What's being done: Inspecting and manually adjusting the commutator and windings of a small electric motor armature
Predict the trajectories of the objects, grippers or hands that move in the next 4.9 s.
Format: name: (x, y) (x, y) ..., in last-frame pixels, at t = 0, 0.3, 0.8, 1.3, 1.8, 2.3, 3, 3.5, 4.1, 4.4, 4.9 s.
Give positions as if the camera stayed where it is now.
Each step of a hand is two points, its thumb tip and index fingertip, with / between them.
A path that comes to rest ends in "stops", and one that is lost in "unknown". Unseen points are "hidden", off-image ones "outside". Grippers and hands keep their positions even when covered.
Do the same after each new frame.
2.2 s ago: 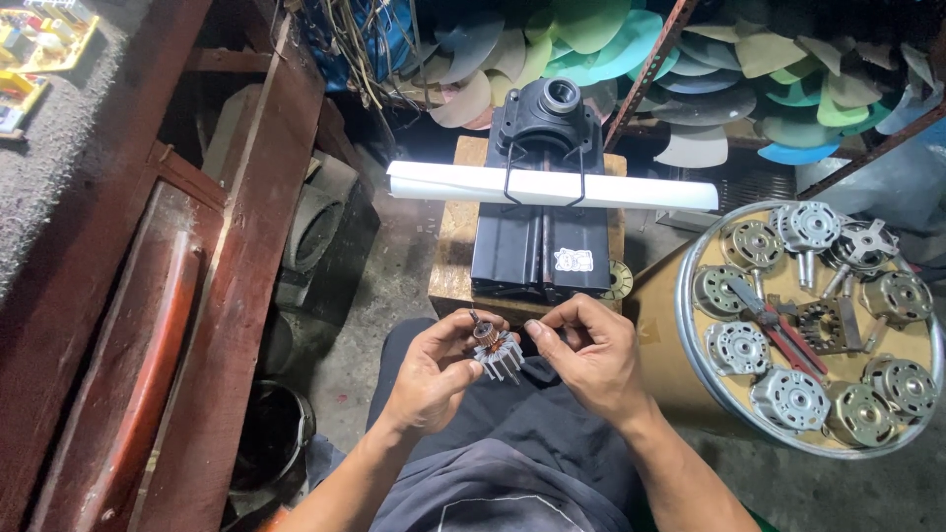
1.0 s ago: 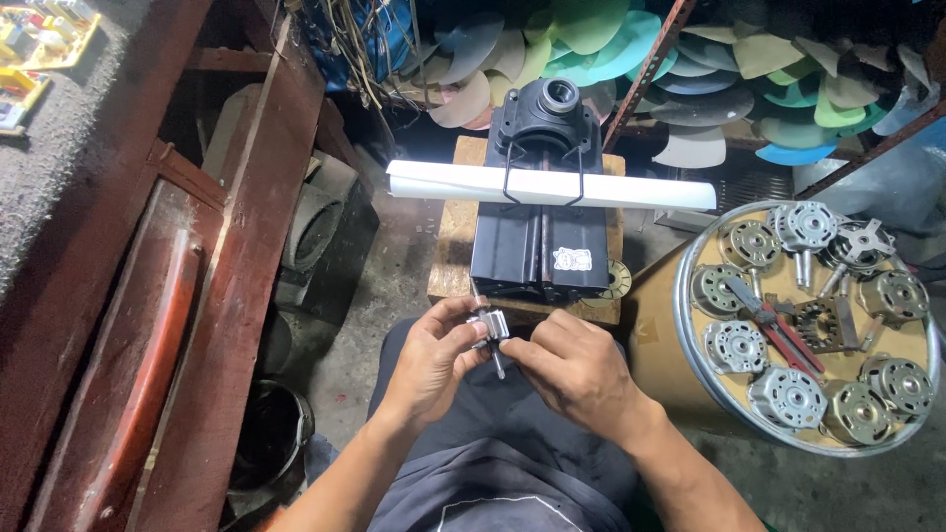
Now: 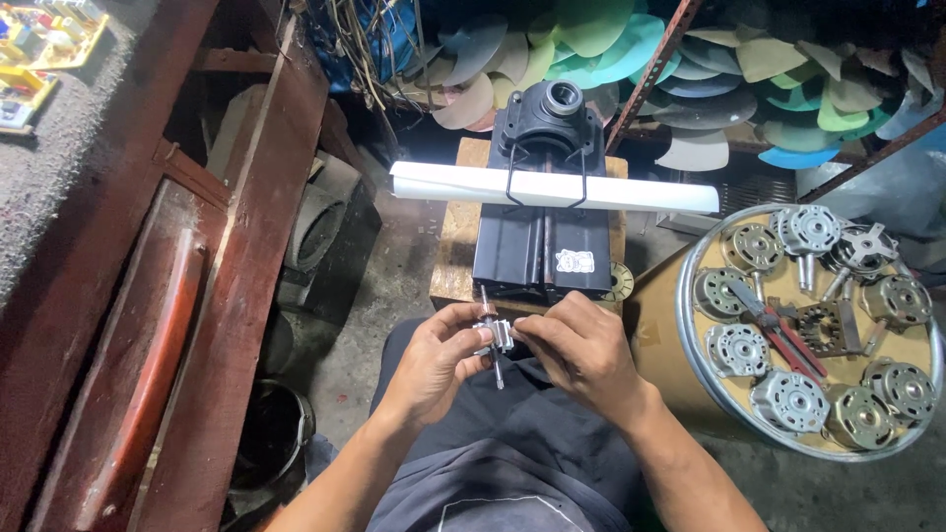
small motor armature with copper windings: (494, 337) (494, 339) (499, 345) (506, 347) (501, 352) (483, 324) (491, 328) (494, 337) (498, 344) (501, 350) (510, 352)
left hand: (497, 333)/(493, 313) (498, 337)/(495, 312) (504, 362)/(499, 309) (499, 370)/(502, 319) (490, 374)/(495, 322) (467, 339)/(482, 296) (485, 330)/(482, 309) (498, 337)/(493, 315) (508, 359)/(499, 311) (508, 369)/(502, 317) (502, 375)/(507, 327)
right hand: (519, 328)/(517, 326) (518, 329)/(516, 327) (514, 329)/(515, 326) (533, 325)/(545, 328) (535, 326)/(549, 335) (524, 348)/(542, 360) (507, 350)/(522, 354) (518, 337)/(520, 337) (519, 326)/(527, 328) (521, 325)/(531, 330) (534, 323)/(553, 330)

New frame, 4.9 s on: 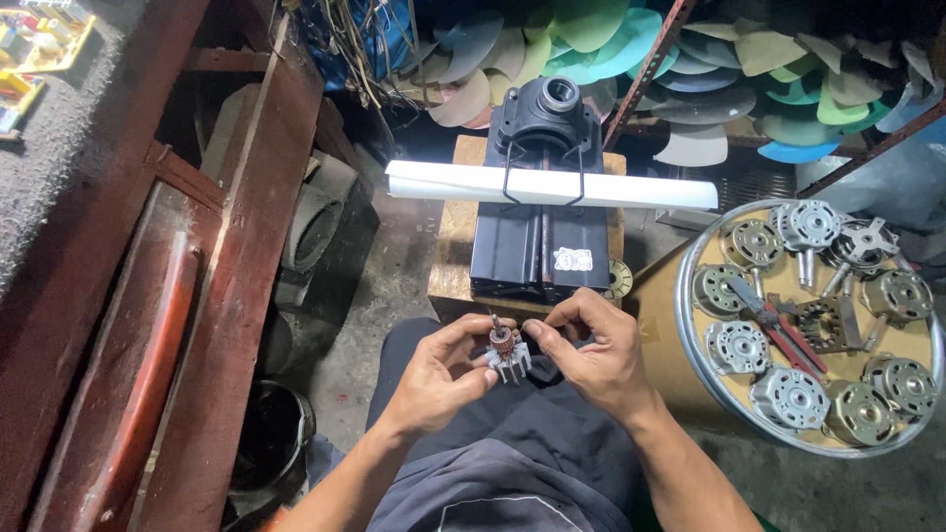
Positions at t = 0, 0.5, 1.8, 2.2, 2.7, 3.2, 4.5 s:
small motor armature with copper windings: (507, 353) (500, 353) (486, 330) (488, 335) (495, 347) (504, 352) (477, 327)
left hand: (500, 377)/(504, 328) (491, 376)/(488, 331) (490, 333)/(481, 308) (494, 339)/(485, 311) (504, 362)/(494, 314) (494, 373)/(498, 325) (460, 342)/(476, 298)
right hand: (531, 324)/(550, 331) (530, 326)/(548, 334) (509, 347)/(510, 346) (515, 337)/(515, 336) (513, 327)/(522, 331) (527, 325)/(542, 332) (518, 342)/(535, 353)

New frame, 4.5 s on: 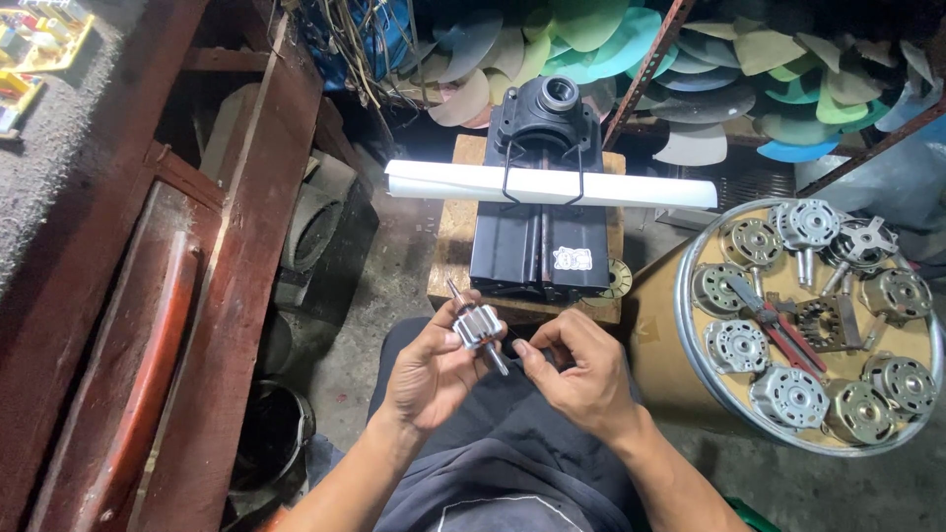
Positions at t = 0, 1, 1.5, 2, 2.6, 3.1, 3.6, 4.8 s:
small motor armature with copper windings: (477, 327) (487, 333) (490, 339) (495, 347) (500, 353) (484, 336) (476, 321) (493, 342)
left hand: (460, 342)/(476, 298) (493, 334)/(483, 312) (497, 340)/(490, 315) (501, 365)/(494, 315) (489, 374)/(489, 334) (468, 354)/(469, 314) (460, 330)/(471, 295) (502, 345)/(491, 319)
right hand: (518, 342)/(535, 353) (513, 341)/(509, 343) (514, 333)/(517, 333) (515, 326)/(522, 326) (528, 325)/(543, 334) (525, 339)/(540, 349) (517, 355)/(532, 360) (515, 331)/(517, 330)

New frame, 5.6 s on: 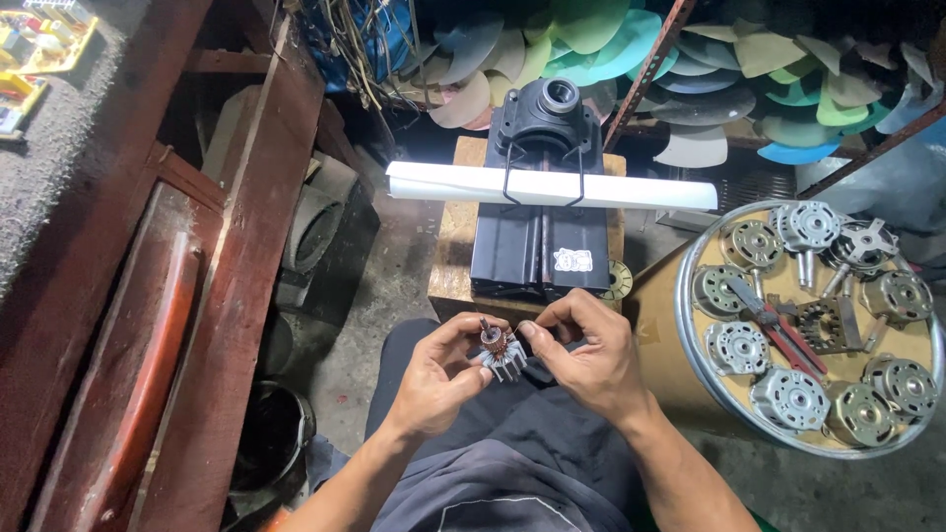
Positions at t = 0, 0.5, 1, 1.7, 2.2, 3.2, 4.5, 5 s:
small motor armature with copper windings: (500, 353) (493, 351) (472, 318) (486, 333) (490, 341) (498, 353) (478, 325) (486, 335)
left hand: (486, 372)/(496, 331) (478, 367)/(484, 318) (454, 332)/(465, 293) (493, 334)/(483, 313) (500, 347)/(489, 317) (484, 374)/(487, 335) (467, 328)/(465, 305) (491, 336)/(484, 315)
right hand: (526, 325)/(543, 335) (524, 334)/(542, 345) (515, 353)/(530, 359) (511, 342)/(511, 344) (515, 335)/(518, 332) (523, 326)/(543, 340) (508, 358)/(520, 361) (510, 341)/(515, 346)

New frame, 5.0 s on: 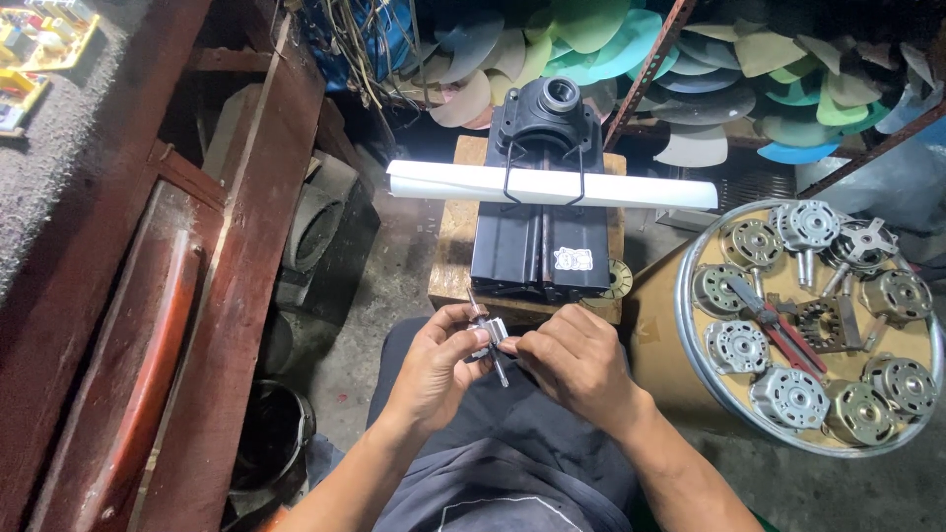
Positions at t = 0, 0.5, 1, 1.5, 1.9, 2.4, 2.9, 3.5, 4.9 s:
small motor armature with copper windings: (488, 334) (492, 340) (496, 347) (501, 348) (499, 352) (479, 328) (480, 321) (489, 334) (496, 346)
left hand: (493, 336)/(486, 314) (496, 339)/(489, 315) (507, 355)/(497, 320) (490, 366)/(498, 325) (486, 374)/(490, 335) (460, 343)/(474, 304) (464, 325)/(472, 298) (493, 330)/(487, 313) (495, 357)/(495, 320)
right hand: (512, 340)/(517, 345) (517, 335)/(521, 337) (516, 328)/(525, 329) (525, 324)/(542, 330) (527, 329)/(545, 338) (520, 344)/(540, 353) (523, 356)/(523, 352) (515, 338)/(515, 339) (512, 327)/(528, 328)

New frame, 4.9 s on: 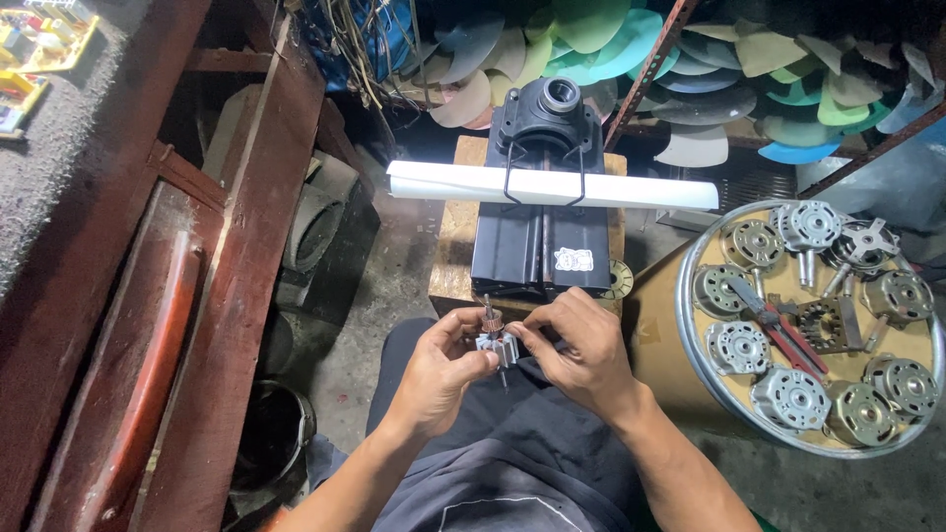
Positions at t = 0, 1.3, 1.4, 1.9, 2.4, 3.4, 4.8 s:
small motor armature with copper windings: (497, 346) (494, 348) (490, 342) (481, 322) (479, 318) (487, 332) (494, 336)
left hand: (496, 357)/(495, 319) (479, 361)/(488, 318) (473, 357)/(486, 310) (462, 336)/(483, 294) (463, 326)/(473, 292) (473, 343)/(472, 306) (482, 352)/(468, 305)
right hand: (513, 327)/(528, 327) (526, 329)/(545, 343) (525, 332)/(544, 344) (520, 345)/(529, 351) (521, 352)/(531, 357) (506, 390)/(523, 351) (519, 402)/(532, 345)

